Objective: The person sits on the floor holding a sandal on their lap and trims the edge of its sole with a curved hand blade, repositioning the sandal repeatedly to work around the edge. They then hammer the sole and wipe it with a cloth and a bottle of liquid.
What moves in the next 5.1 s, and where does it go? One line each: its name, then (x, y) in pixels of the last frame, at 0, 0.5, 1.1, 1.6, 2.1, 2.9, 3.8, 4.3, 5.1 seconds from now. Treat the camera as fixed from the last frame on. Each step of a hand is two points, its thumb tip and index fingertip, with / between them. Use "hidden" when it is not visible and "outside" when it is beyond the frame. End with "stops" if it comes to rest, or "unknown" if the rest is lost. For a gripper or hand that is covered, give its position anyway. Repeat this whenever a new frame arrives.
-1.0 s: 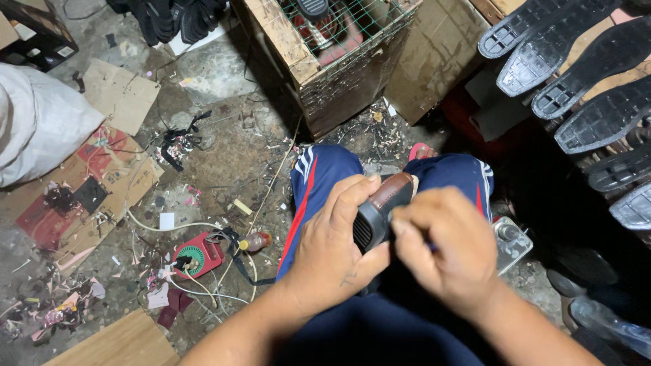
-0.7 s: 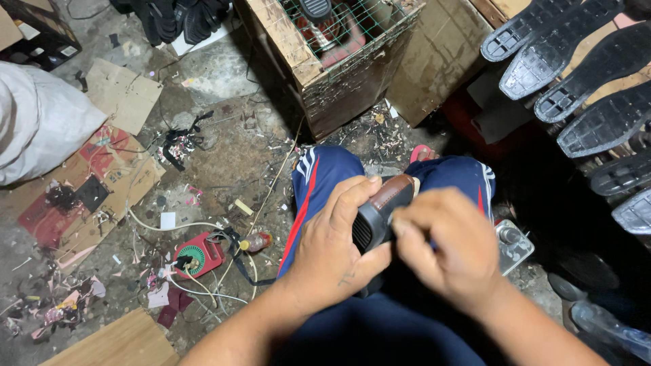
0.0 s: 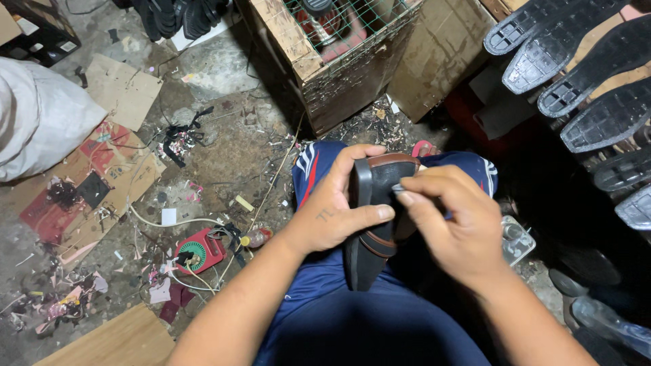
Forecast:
black and brown shoe on a wooden last: (378, 216) (374, 217) (403, 219) (427, 258) (428, 260) (426, 265) (425, 265) (424, 266) (428, 278)
white cloth: (399, 188) (440, 199) (495, 214) (488, 258) (487, 259) (499, 245) hidden hidden (494, 235)
left hand: (389, 215)/(382, 151) (396, 217)/(381, 151) (411, 210)/(414, 149) (467, 252)/(465, 222) (468, 259)/(463, 223) (469, 265)/(458, 227) (467, 261)/(453, 226) (468, 262)/(452, 226) (470, 280)/(464, 231)
right hand: (408, 197)/(412, 184) (397, 195)/(408, 187) (557, 209)/(555, 199) (487, 239)/(485, 229) (482, 255)/(482, 245) (490, 246)/(488, 239) (481, 240)/(483, 239) (481, 235)/(482, 235) (490, 263)/(492, 258)

